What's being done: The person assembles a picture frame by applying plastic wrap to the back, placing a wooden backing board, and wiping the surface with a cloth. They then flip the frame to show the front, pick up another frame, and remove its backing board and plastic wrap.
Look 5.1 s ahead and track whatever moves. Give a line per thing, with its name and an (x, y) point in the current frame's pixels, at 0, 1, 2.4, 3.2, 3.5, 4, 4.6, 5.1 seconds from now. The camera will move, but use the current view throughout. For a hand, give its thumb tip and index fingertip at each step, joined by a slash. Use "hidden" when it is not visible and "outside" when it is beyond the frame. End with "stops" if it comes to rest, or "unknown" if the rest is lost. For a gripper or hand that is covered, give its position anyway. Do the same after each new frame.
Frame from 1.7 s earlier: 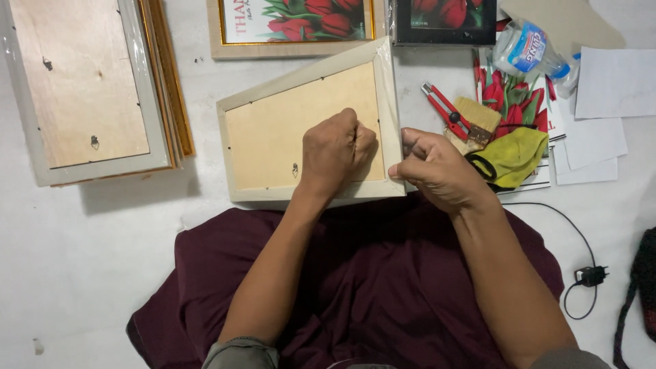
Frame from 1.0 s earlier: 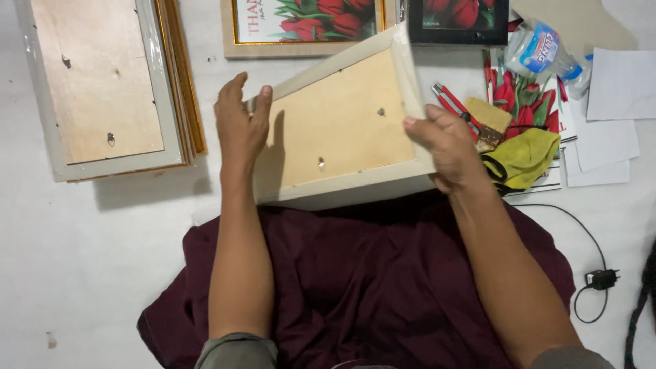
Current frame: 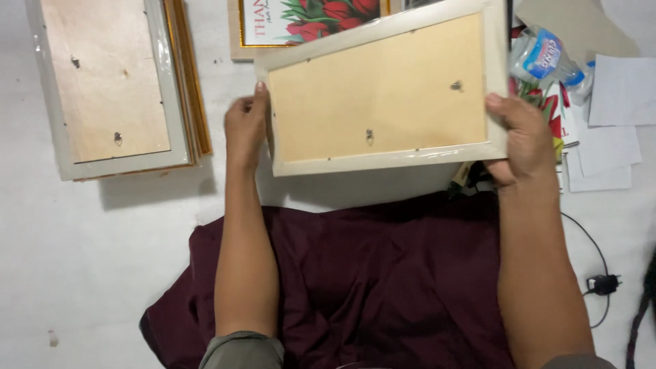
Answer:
cream picture frame: (381, 90) (368, 87) (351, 111) stops
wooden backing board: (379, 90) (375, 86) (348, 117) stops
left hand: (261, 86)/(263, 103) (257, 84)/(281, 108) (265, 98)/(280, 121) (275, 133)/(270, 134) (283, 138)/(275, 139) stops
right hand: (496, 101)/(485, 92) (484, 92)/(478, 91) (420, 131)/(424, 130) (426, 136)/(430, 128) (423, 137)/(427, 132) (426, 138)/(427, 135) (424, 135)/(426, 129) (428, 135)/(432, 127)

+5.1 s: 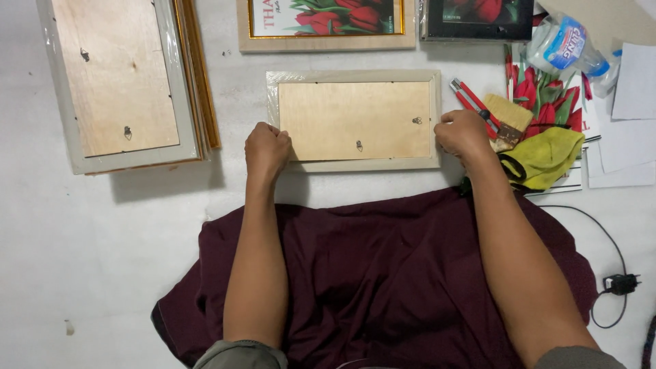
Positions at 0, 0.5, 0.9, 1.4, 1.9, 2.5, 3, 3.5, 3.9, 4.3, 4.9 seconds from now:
cream picture frame: (355, 121) (354, 121) (356, 120) (355, 123) (376, 143) (376, 143) (376, 143) (358, 123) (357, 121) (385, 127) (388, 125)
wooden backing board: (355, 121) (352, 121) (353, 121) (354, 120) (347, 98) (364, 58) (511, 15) (504, 33) stops
white paper insert with grey print: hidden hidden hidden hidden (370, 144) (370, 144) (370, 144) (370, 144) (360, 122) (386, 126) (394, 120)
clear plastic wrap: hidden hidden hidden hidden hidden hidden (280, 92) (280, 92) (276, 101) (302, 110) (331, 123)
left hand: (283, 137)/(279, 138) (284, 135)/(278, 137) (284, 134)/(279, 137) (293, 115)/(292, 118) (249, 99)/(253, 102) (275, 103)/(279, 94) (275, 86)/(281, 85) (277, 106)/(263, 102) (277, 123)/(266, 122) (304, 135)/(295, 140) (358, 123)/(350, 134)
right hand: (440, 133)/(444, 123) (437, 133)/(441, 127) (439, 138)/(436, 136) (438, 136)/(438, 139) (446, 95)/(439, 99) (464, 78)/(454, 82) (513, 72)/(509, 73) (499, 86)/(486, 91) (413, 128)/(432, 121) (398, 148)/(436, 138) (361, 164)/(353, 156)

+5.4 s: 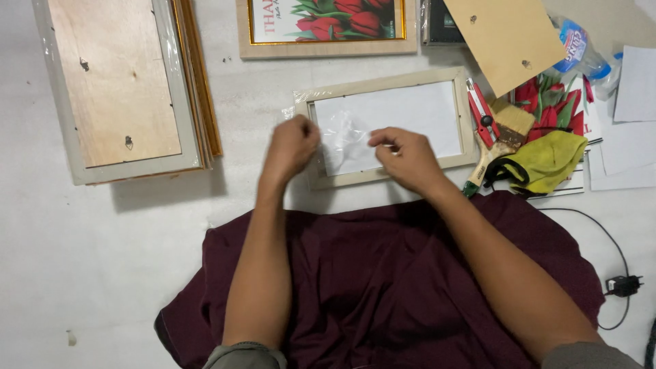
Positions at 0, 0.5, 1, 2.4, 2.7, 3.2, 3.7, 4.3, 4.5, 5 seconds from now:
cream picture frame: (386, 127) (383, 125) (381, 127) (355, 123) (353, 123) (358, 125) (353, 121) (359, 120) stops
white paper insert with grey print: (390, 123) (383, 125) (382, 127) (355, 123) (355, 121) (365, 126) (350, 114) (358, 118) (358, 118) (363, 102)
clear plastic wrap: (330, 138) (251, 102) (246, 116) stops
left hand: (318, 134)/(314, 137) (283, 109)/(268, 89) (315, 145)/(302, 143) (317, 141)/(285, 133) (319, 141)/(287, 129) (311, 139)/(305, 142) (293, 126)/(286, 120) (301, 119)/(297, 116) (299, 119)/(292, 114) (298, 117)/(304, 105)
right hand: (383, 152)/(371, 146) (431, 137)/(447, 132) (444, 136)/(462, 131) (424, 141)/(437, 129) (420, 142)/(433, 128) (419, 131)/(438, 113) (409, 135)/(417, 121) (412, 130)/(428, 120) (413, 129)/(429, 120) (419, 113)/(438, 104)

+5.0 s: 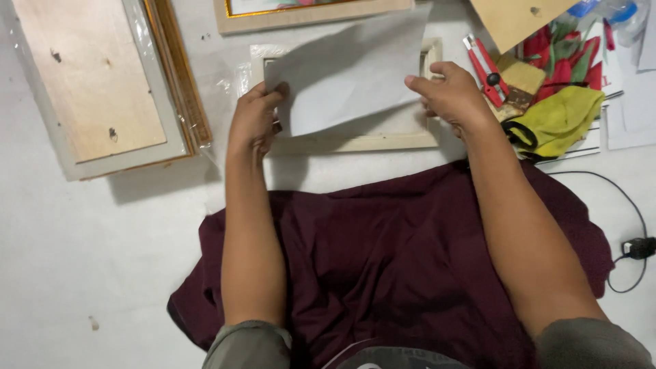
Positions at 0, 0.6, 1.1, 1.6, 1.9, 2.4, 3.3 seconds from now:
white paper insert with grey print: (346, 74) (342, 110) (334, 111) (356, 141) (541, 56) outside (602, 108)
left hand: (281, 95)/(287, 82) (262, 101)/(259, 96) (271, 87)/(283, 71) (288, 77)/(304, 73) (259, 63)/(279, 62) (243, 66)/(239, 63) (256, 99)/(242, 96)
right hand: (410, 81)/(433, 70) (417, 80)/(414, 74) (425, 91)/(424, 87) (398, 123)/(388, 123) (622, 36)/(616, 35) outside (430, 88)/(446, 60)

